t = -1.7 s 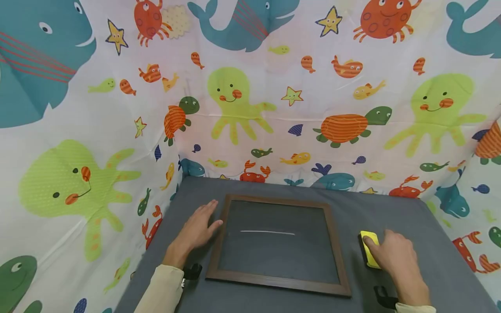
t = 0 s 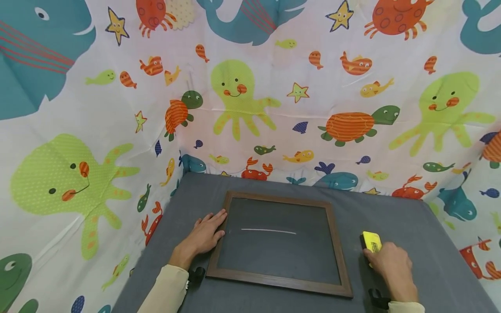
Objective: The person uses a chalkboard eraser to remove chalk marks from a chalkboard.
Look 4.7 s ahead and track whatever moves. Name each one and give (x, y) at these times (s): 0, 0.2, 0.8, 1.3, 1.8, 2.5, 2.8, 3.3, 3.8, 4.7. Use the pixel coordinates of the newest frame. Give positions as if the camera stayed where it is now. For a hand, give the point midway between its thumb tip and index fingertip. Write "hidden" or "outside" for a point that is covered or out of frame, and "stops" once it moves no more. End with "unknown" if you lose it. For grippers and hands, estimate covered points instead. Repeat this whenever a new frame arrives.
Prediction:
yellow chalkboard eraser: (373, 249) (375, 243) (348, 226) (317, 228) (305, 231) (293, 230) (278, 228) (255, 226) (243, 226) (253, 227)
right hand: (375, 253) (375, 247) (349, 229) (319, 228) (306, 231) (294, 229) (279, 227) (254, 226) (242, 224) (253, 224)

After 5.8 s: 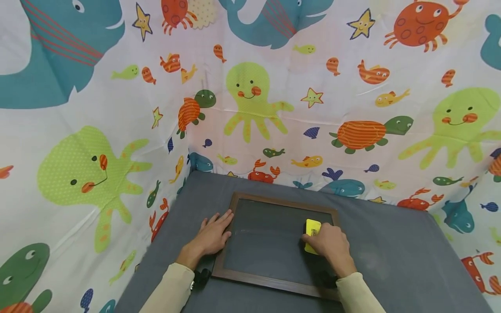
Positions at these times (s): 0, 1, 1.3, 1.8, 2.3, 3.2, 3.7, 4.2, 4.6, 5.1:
yellow chalkboard eraser: (313, 237) (321, 239) (308, 236) (280, 231) (260, 228) (253, 230) (270, 230) (300, 234) (316, 238) (319, 238)
right hand: (314, 235) (322, 237) (309, 234) (280, 229) (260, 227) (252, 227) (270, 228) (301, 232) (318, 236) (321, 237)

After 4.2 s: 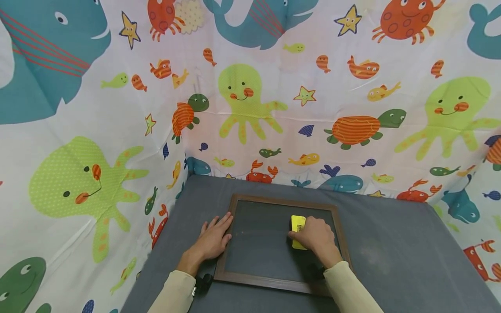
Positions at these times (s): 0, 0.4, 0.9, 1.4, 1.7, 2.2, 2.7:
yellow chalkboard eraser: (299, 232) (315, 235) (318, 236) (336, 226) (356, 223) (378, 238) (379, 250)
right hand: (300, 230) (317, 233) (320, 234) (337, 226) (358, 223) (379, 235) (380, 247)

